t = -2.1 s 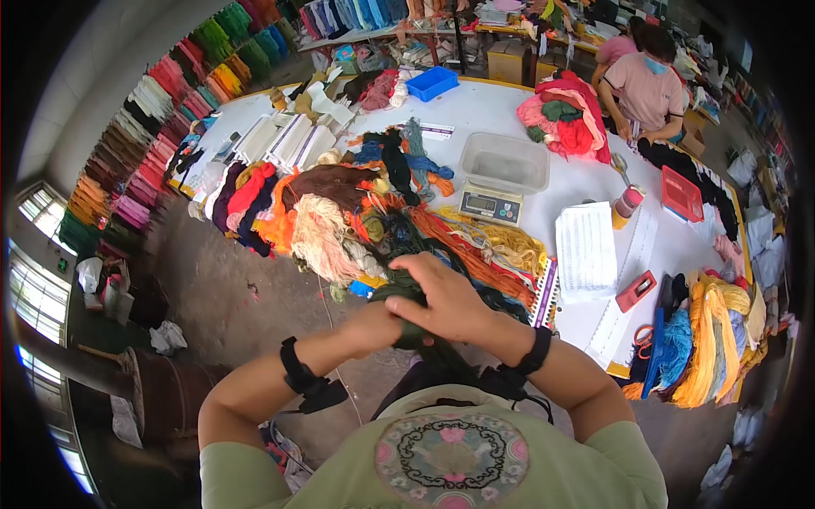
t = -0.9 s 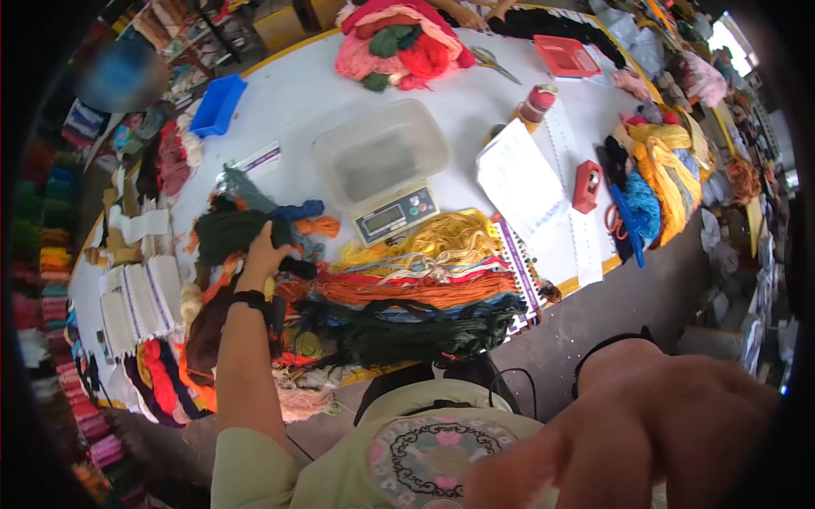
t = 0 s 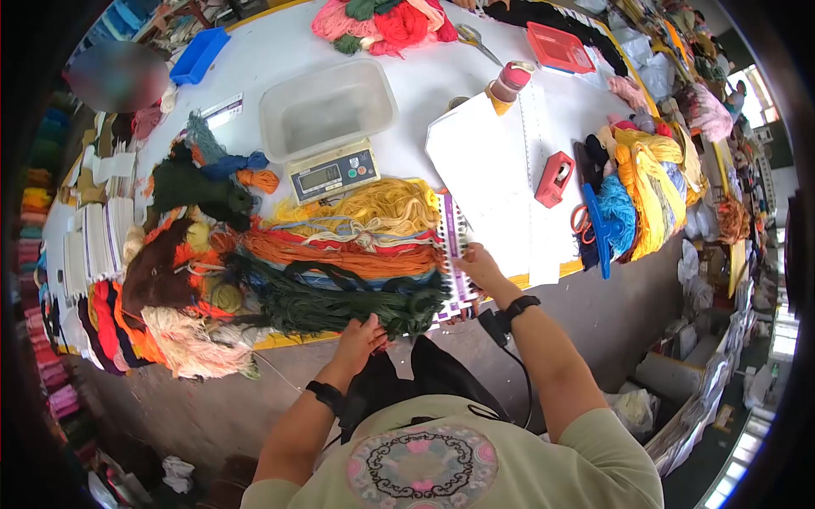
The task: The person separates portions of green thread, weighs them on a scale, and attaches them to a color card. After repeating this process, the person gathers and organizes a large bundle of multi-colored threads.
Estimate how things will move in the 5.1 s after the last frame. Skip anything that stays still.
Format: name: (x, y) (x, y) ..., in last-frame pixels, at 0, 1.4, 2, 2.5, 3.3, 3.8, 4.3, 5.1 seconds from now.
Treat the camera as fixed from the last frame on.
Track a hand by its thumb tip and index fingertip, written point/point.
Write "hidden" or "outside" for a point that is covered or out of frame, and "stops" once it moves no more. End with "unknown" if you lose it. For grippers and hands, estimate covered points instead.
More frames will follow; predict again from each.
thread card with green, orange and yellow threads: (357, 261) (311, 283) (283, 308) (428, 267) (330, 276) (362, 294) (546, 273) (369, 278)
left hand: (372, 316)/(374, 324) (287, 353)/(299, 350) (316, 374)/(325, 351) (281, 258)/(283, 240) (317, 326)/(314, 310) (364, 279)/(365, 245) (215, 219)/(213, 220) (346, 309)/(339, 297)
right hand: (452, 261)/(465, 251) (344, 312)/(345, 294) (332, 370)/(324, 353) (670, 361)/(676, 326) (331, 306)/(325, 299) (453, 385)/(391, 348) (709, 333)/(716, 299) (352, 282)/(341, 285)

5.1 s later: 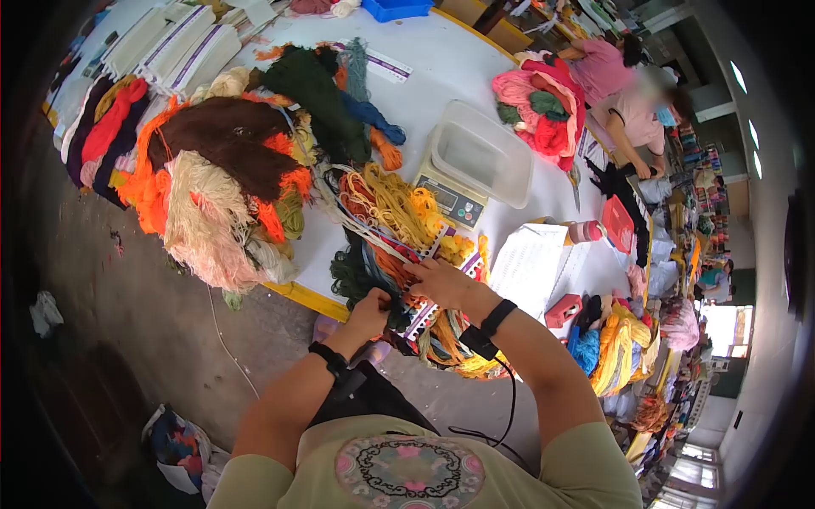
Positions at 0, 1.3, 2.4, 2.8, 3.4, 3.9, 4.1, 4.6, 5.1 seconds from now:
thread card with green, orange and yellow threads: (433, 299) (560, 352) (446, 289) (529, 320) (520, 359) (541, 375) (564, 395) (587, 461) outside
thread card with multicolored threads: hidden (413, 264) (413, 264) (413, 264) (413, 264) (359, 229) (380, 231) (460, 307) (586, 508)
left hand: (389, 309)/(386, 296) (332, 146)/(329, 153) (439, 293)/(449, 275) (382, 227)/(396, 214) (294, 213)/(296, 220) (336, 250)/(332, 263) (350, 240)/(350, 246) (235, 141)/(255, 127) (524, 459)/(543, 438)
right hand: (426, 295)/(414, 291) (628, 421)/(639, 405) (497, 336)/(496, 332) (619, 417)/(627, 409) (593, 417)/(600, 404) (616, 436)/(620, 421) (635, 459)/(645, 448) outside outside

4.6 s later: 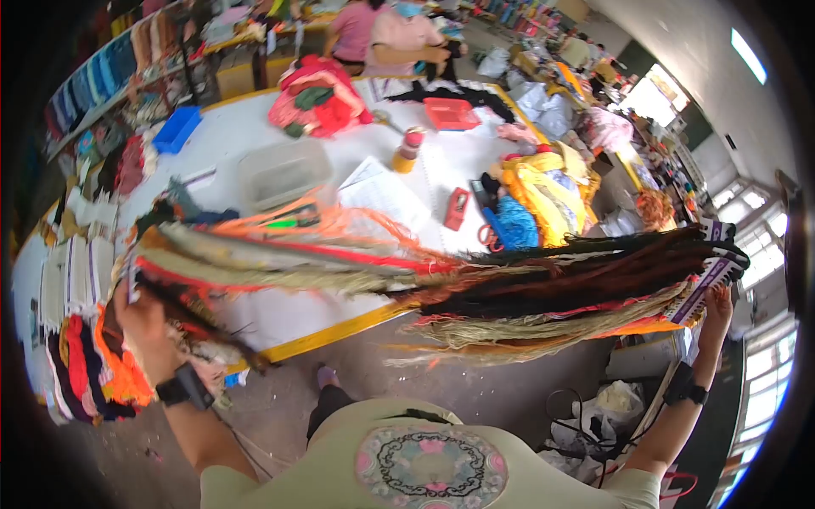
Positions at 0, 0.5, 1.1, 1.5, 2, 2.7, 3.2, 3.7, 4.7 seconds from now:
thread card with green, orange and yellow threads: (586, 286) (624, 356) (586, 345) (608, 281) (589, 185) (568, 189) (548, 195) stops
thread card with multicolored threads: (223, 261) (483, 318) hidden hidden hidden hidden hidden hidden hidden
left hand: (125, 283)/(129, 270) (314, 311)/(322, 287) (654, 315)/(649, 314) (616, 226)/(616, 234) (553, 237)/(546, 238) (531, 333)/(522, 334) (415, 449)/(407, 444) (219, 454)/(208, 453) (116, 379)/(117, 380)
right hand: (708, 289)/(709, 284) (678, 364)/(685, 358) (656, 344)/(659, 341) (665, 261)/(666, 252) (609, 153)/(604, 143) (560, 124)/(560, 113) (467, 231)/(452, 215) (277, 310)/(270, 297) (37, 308)/(30, 300)

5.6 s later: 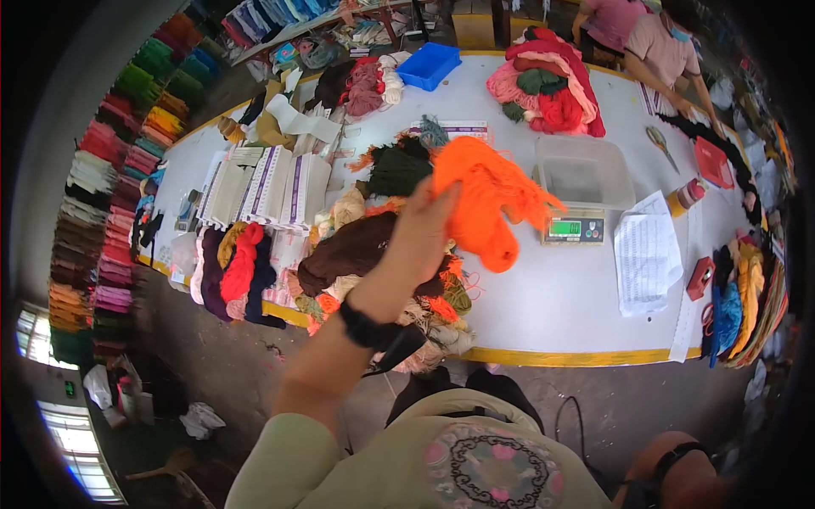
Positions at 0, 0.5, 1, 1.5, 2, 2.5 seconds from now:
bright orange thread skein: (484, 197) (518, 219) stops
large bundle of multicolored skeins: (376, 274) (395, 275) (388, 283) (367, 292) (361, 298) (363, 307)
left hand: (452, 190)/(460, 174) (349, 266)/(328, 244) (353, 286)/(332, 262) (321, 307)/(304, 282) (315, 309)/(300, 291) (309, 311)/(325, 305)

